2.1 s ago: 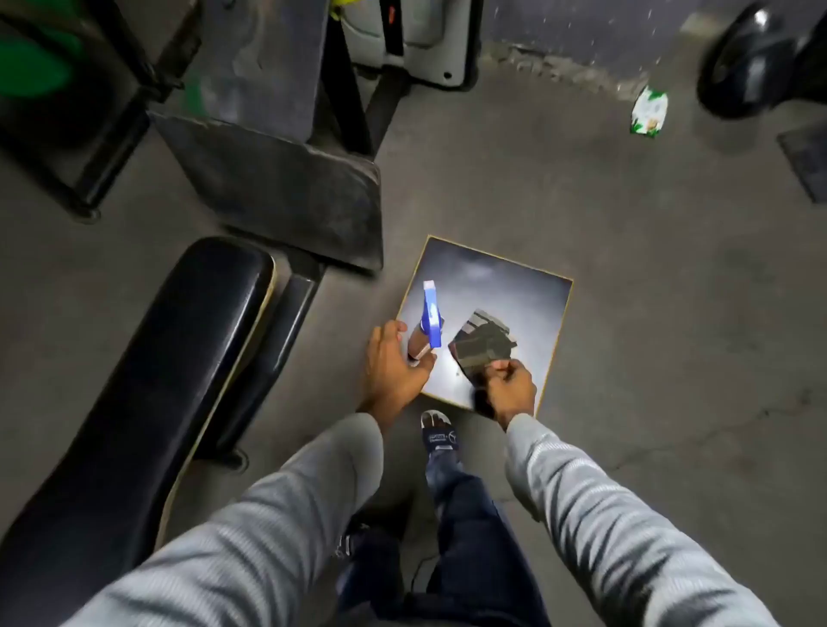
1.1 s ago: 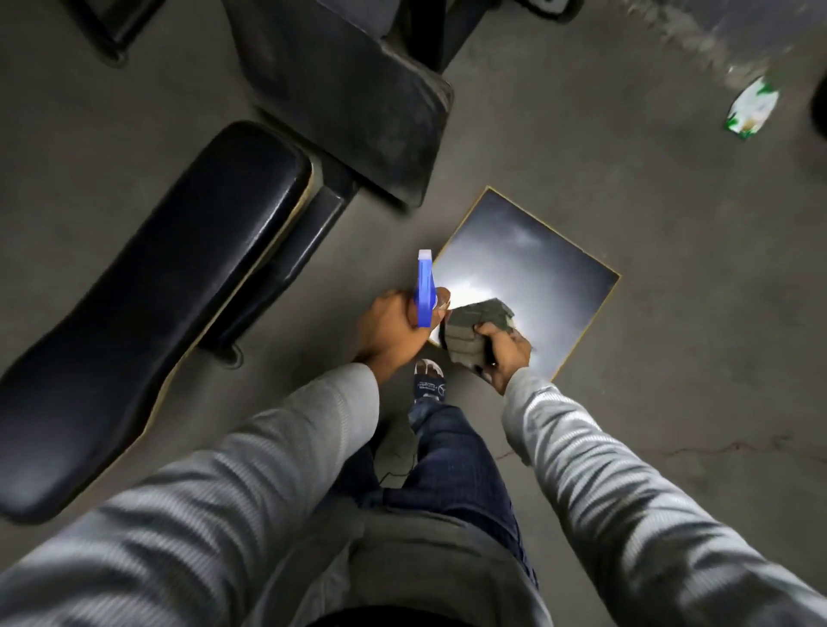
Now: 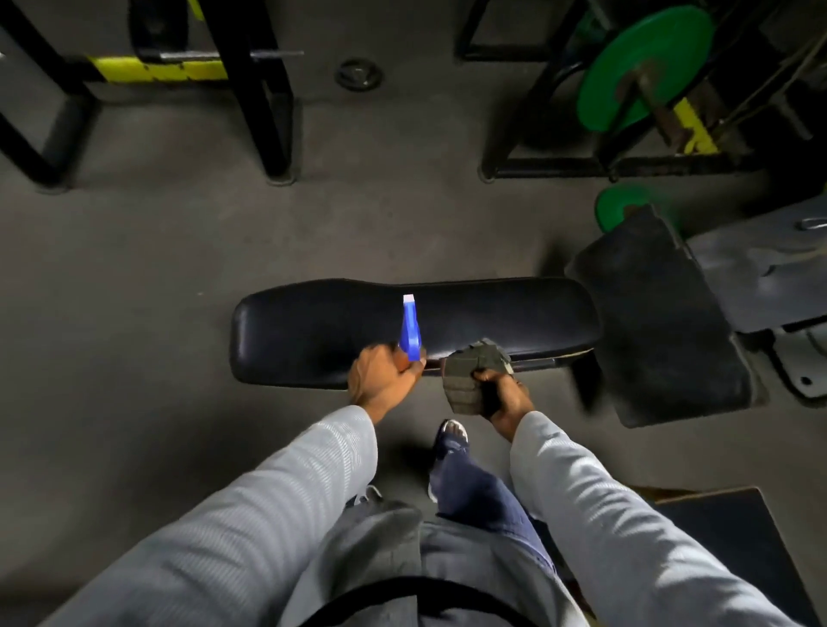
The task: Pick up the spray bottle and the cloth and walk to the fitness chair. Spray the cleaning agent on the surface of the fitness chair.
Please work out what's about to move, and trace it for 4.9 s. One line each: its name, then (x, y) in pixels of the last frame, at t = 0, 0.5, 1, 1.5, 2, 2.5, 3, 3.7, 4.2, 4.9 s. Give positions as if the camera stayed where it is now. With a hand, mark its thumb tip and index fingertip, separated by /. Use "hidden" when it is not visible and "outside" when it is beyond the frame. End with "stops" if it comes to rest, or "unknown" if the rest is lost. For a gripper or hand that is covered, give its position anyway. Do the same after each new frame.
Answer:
spray bottle with blue trigger and orange liquid: (412, 343) (398, 300) (391, 293) (384, 288) (347, 304) (347, 327) (343, 330) (344, 329) (348, 328) (364, 307)
folded olive striped cloth: (474, 376) (452, 326) (437, 325) (435, 323) stops
left hand: (426, 355)/(405, 368) (410, 290)/(398, 314) (399, 291)/(396, 305) (397, 283)/(393, 305) (363, 312)/(357, 326) (326, 345)/(296, 342) (342, 337)/(296, 349) stops
right hand: (473, 380)/(474, 373) (448, 327)/(452, 319) (443, 328)/(450, 316) (427, 310)/(417, 296) (336, 313)/(334, 290) (313, 317)/(319, 317) (307, 322)/(312, 322) (302, 322)/(311, 327) (304, 329)/(311, 330) (331, 297)/(340, 297)

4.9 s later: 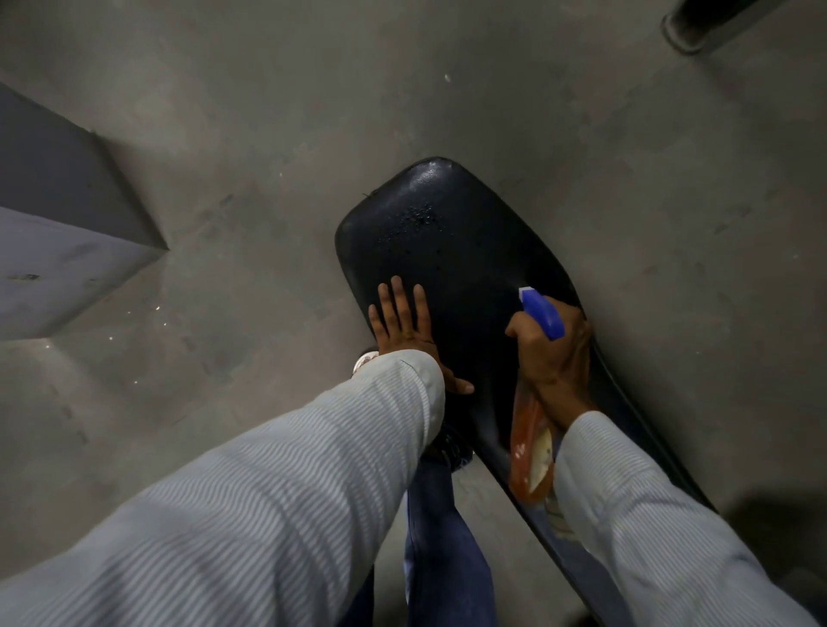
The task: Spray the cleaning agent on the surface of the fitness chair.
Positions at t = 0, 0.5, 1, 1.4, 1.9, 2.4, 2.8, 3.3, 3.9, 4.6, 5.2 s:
spray bottle with blue trigger and orange liquid: (535, 398) (531, 420) (500, 448) (479, 461) (485, 472) (493, 504) (459, 520) (431, 491) (474, 491) (456, 541) (496, 522)
right hand: (518, 318)/(528, 338) (527, 342)/(533, 360) (499, 375)/(504, 400) (484, 405)/(478, 418) (515, 435)/(504, 444) (536, 480)/(525, 485) (495, 486)/(485, 496) (438, 446)/(437, 461) (505, 457)/(494, 463) (503, 513)/(496, 524) (548, 513)/(535, 517)

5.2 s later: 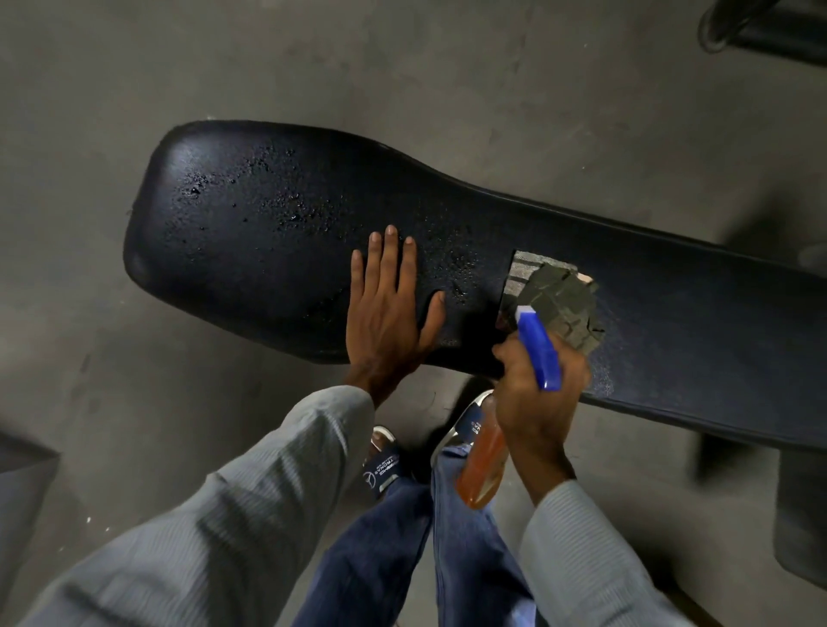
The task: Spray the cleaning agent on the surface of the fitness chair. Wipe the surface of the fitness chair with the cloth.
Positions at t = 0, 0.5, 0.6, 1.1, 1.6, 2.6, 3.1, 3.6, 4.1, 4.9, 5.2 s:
spray bottle with blue trigger and orange liquid: (507, 414) (541, 425) (571, 409) (690, 322) (739, 328) (756, 376) stops
folded olive striped cloth: (553, 303) (553, 303) (553, 303) (553, 303) (553, 303) (548, 293) (481, 246) (459, 234) (447, 227) (508, 270) (450, 219)
left hand: (437, 289)/(400, 239) (479, 305)/(453, 263) (520, 314)/(502, 289) (749, 392)/(725, 323) (732, 382)/(723, 335) (452, 348)/(448, 304) (419, 300)/(400, 247) (387, 273)/(366, 229) (389, 279)/(365, 230) (387, 276)/(366, 229) (391, 283)/(366, 231)
right hand: (510, 340)/(507, 358) (568, 374)/(565, 376) (631, 364)/(627, 364) (818, 303)/outside (756, 367)/outside (524, 316)/(549, 276) (463, 262)/(480, 220) (437, 249)/(447, 208) (423, 243)/(432, 202) (484, 291)/(512, 251) (427, 238)/(433, 195)

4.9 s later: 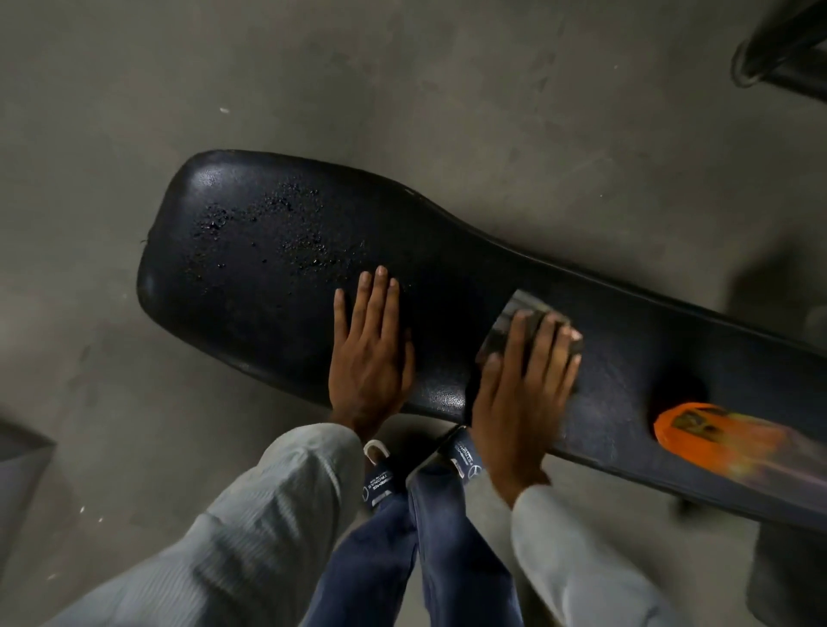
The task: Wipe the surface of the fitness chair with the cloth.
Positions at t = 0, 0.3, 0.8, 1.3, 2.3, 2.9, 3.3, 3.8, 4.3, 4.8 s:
folded olive striped cloth: (527, 336) (473, 277) (434, 260) (393, 238) (306, 219) (277, 182) (283, 209) (249, 187) (203, 230) (179, 259)
left hand: (404, 329)/(387, 280) (407, 335)/(386, 281) (384, 322)/(362, 270) (320, 284)/(297, 241) (258, 281)/(229, 243) (263, 286)/(229, 244) (264, 288)/(231, 243) (269, 258)/(233, 200) (247, 260)/(216, 210) (223, 285)/(196, 244)
right hand: (501, 355)/(533, 316) (448, 296)/(458, 251) (413, 282)/(419, 237) (371, 256)/(378, 211) (284, 243)/(284, 196) (256, 193)/(257, 157) (256, 233)/(258, 188) (338, 208)/(343, 171) stops

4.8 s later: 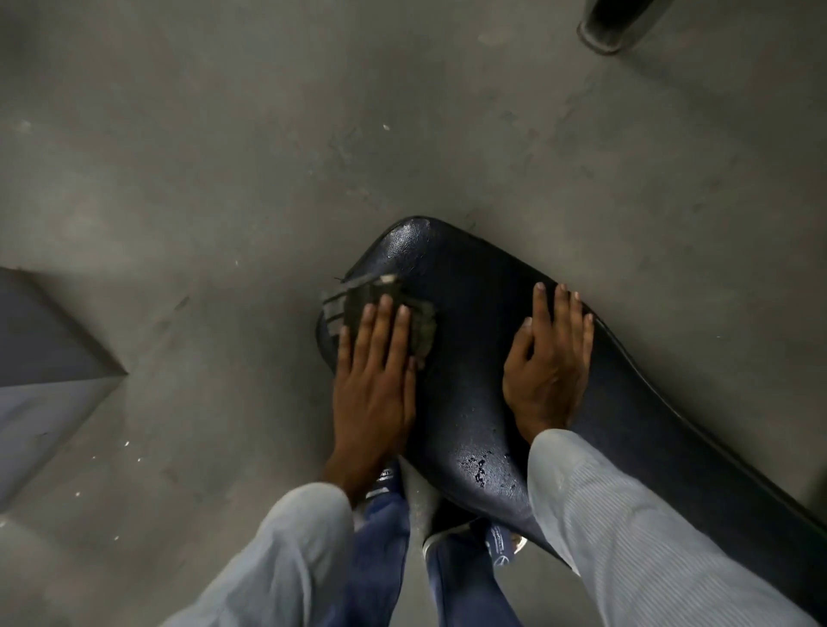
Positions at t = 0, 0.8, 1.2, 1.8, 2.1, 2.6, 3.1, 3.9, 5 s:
folded olive striped cloth: (377, 319) (370, 274) (365, 329) (379, 321) (437, 304) (452, 389) (547, 455) (534, 405) (673, 472)
left hand: (407, 357)/(395, 309) (409, 292)/(381, 252) (400, 365)/(387, 320) (411, 360)/(402, 316) (471, 353)/(466, 302) (411, 376)/(413, 324) (456, 371)/(456, 324) (454, 377)/(456, 324) (570, 427)/(579, 380)
right hand: (537, 318)/(552, 283) (537, 319)/(551, 283) (536, 317)/(551, 283) (538, 318)/(552, 282) (536, 318)/(550, 281) (510, 335)/(527, 300) (513, 450)/(547, 410) (490, 398)/(526, 360) (645, 459)/(686, 432)

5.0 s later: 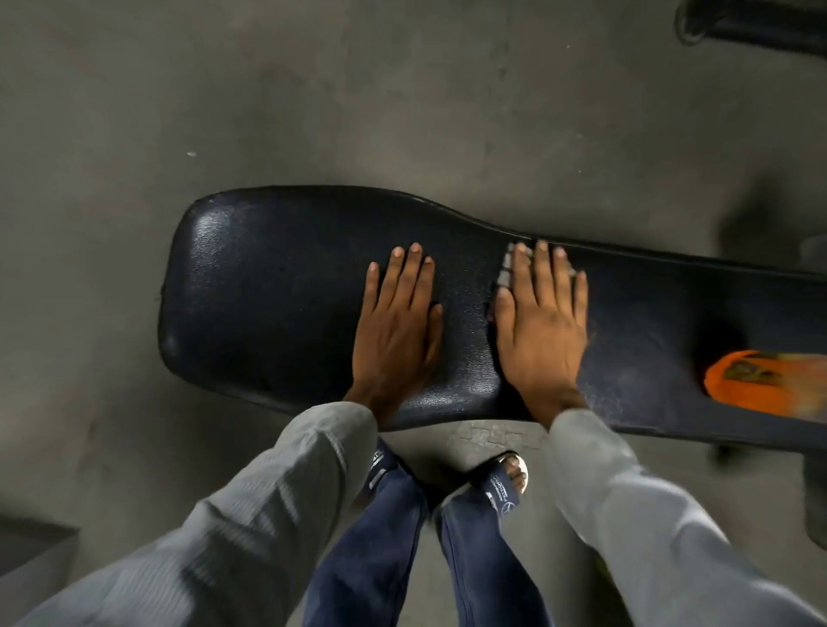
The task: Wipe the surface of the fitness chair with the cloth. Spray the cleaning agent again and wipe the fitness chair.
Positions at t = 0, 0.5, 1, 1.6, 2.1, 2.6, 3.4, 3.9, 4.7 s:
spray bottle with blue trigger and orange liquid: (778, 385) (778, 385) (778, 385) (778, 385) (778, 385) (718, 368) (585, 435) (597, 426) (607, 439)
folded olive striped cloth: (536, 284) (549, 271) (503, 299) (534, 303) stops
left hand: (436, 302)/(422, 257) (437, 303)/(423, 258) (438, 305)/(422, 260) (587, 322)/(569, 316) (825, 380)/(813, 363) (804, 423)/(804, 400) (607, 386)/(606, 319) (620, 375)/(586, 317) (604, 374)/(588, 313)
right hand: (509, 288)/(530, 246) (517, 273)/(528, 230) (472, 301)/(479, 259) (649, 339)/(630, 319) outside outside (674, 382)/(671, 363) (689, 344)/(676, 380) (706, 367)/(713, 395)

